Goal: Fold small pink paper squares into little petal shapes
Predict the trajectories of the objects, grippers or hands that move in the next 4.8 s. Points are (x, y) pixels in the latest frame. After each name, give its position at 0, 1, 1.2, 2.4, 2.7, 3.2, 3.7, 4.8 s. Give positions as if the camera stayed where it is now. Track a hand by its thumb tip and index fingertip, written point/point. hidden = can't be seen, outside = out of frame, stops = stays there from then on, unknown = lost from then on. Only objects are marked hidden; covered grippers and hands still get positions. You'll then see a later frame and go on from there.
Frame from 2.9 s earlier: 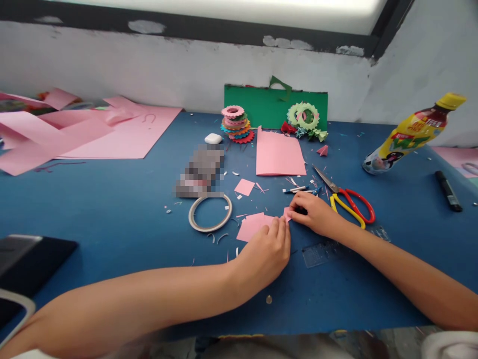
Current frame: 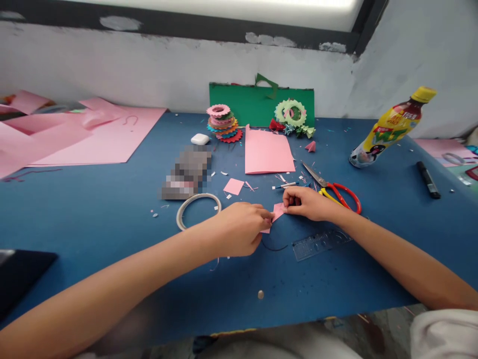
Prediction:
left hand: (259, 232)/(269, 233) (260, 230)/(268, 233) (277, 219)/(273, 213) (271, 213)/(266, 216) (273, 212)/(269, 213) (270, 220)/(269, 219) (256, 231)/(274, 216) (257, 237)/(274, 214)
right hand: (287, 209)/(287, 208) (290, 209)/(287, 207) (288, 205)/(284, 206) (282, 214)/(277, 212) stops

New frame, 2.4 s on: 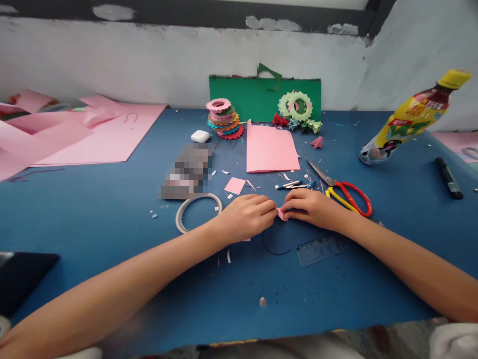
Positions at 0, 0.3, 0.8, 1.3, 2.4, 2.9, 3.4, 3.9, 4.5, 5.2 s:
left hand: (275, 216)/(269, 218) (277, 215)/(272, 215) (273, 223)/(272, 221) (259, 234)/(277, 218) (260, 241)/(277, 216) (261, 239)/(276, 219) (259, 238)/(276, 219) (264, 238)/(275, 220) (269, 220)/(265, 215) (270, 209)/(265, 213)
right hand: (286, 217)/(281, 214) (286, 215)/(282, 213) (287, 214)/(284, 212) (284, 214)/(283, 212) (286, 217)/(285, 215) (283, 218)/(275, 212) (293, 217)/(290, 218) (290, 219)/(286, 214) (290, 222)/(289, 218) (283, 223)/(283, 220)

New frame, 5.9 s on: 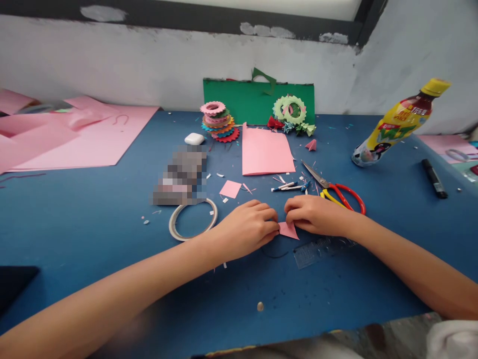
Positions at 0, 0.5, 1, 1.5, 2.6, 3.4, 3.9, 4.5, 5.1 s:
left hand: (279, 232)/(277, 232) (281, 229)/(278, 216) (276, 223)/(277, 220) (273, 226)/(276, 226) (269, 234)/(276, 225) (267, 238)/(273, 228) (265, 239)/(270, 230) (264, 234)/(281, 228) (277, 229)/(276, 228)
right hand: (293, 220)/(292, 229) (284, 223)/(282, 228) (288, 222)/(277, 219) (293, 224)/(284, 223) (293, 226)/(286, 225) (291, 226)/(284, 225) (288, 226)/(283, 222) (292, 225)/(285, 219) (286, 228)/(281, 226)

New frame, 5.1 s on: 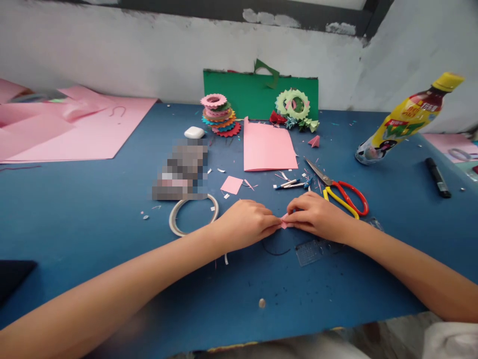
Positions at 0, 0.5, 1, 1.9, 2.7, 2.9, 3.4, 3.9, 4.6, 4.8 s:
left hand: (280, 227)/(278, 225) (282, 227)/(273, 225) (282, 229)/(273, 227) (283, 228)/(271, 228) (283, 232)/(275, 235) (285, 233)/(276, 231) (279, 235)/(290, 230) (279, 242)/(289, 229) (278, 248)/(294, 229) (277, 252)/(290, 236)
right hand: (289, 226)/(284, 223) (284, 230)/(282, 223) (285, 229)/(288, 226) (288, 227)/(287, 225) (294, 223)/(287, 226) (297, 221)/(291, 225) (296, 223)/(291, 226) (289, 218)/(290, 217) stops

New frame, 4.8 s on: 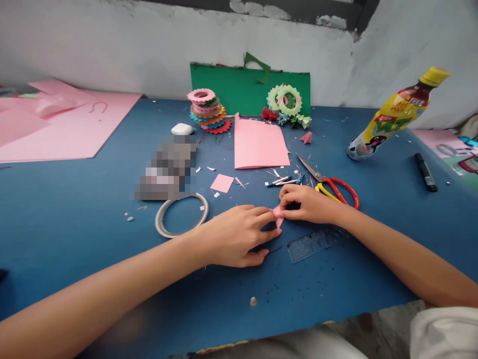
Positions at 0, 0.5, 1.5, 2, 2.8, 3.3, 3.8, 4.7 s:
left hand: (267, 250)/(281, 234) (266, 260)/(285, 227) (264, 246)/(283, 226) (266, 246)/(284, 226) (263, 249)/(278, 236) (272, 245)/(281, 229) (272, 243)/(274, 233) (276, 223)/(277, 217)
right hand: (280, 214)/(284, 215) (280, 214)/(284, 215) (280, 214)/(284, 215) (279, 214)/(283, 214) (285, 211)/(284, 208) (283, 216)/(281, 210) (287, 206)/(283, 209) (287, 210)/(284, 216)

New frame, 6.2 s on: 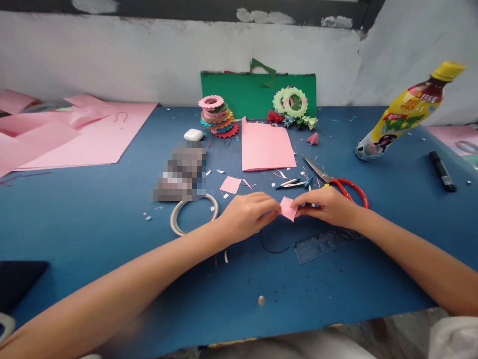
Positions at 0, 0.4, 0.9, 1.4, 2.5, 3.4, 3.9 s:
left hand: (277, 211)/(279, 214) (279, 215)/(284, 212) (278, 218)/(283, 216) (279, 216)/(277, 216) (282, 209)/(274, 214) (276, 225)/(285, 215) (272, 223)/(278, 222)
right hand: (298, 212)/(291, 210) (298, 211)/(291, 213) (296, 213)/(285, 217) (293, 216)/(292, 216) (287, 206)/(295, 211) (291, 212)/(288, 211) (300, 215)/(297, 218)

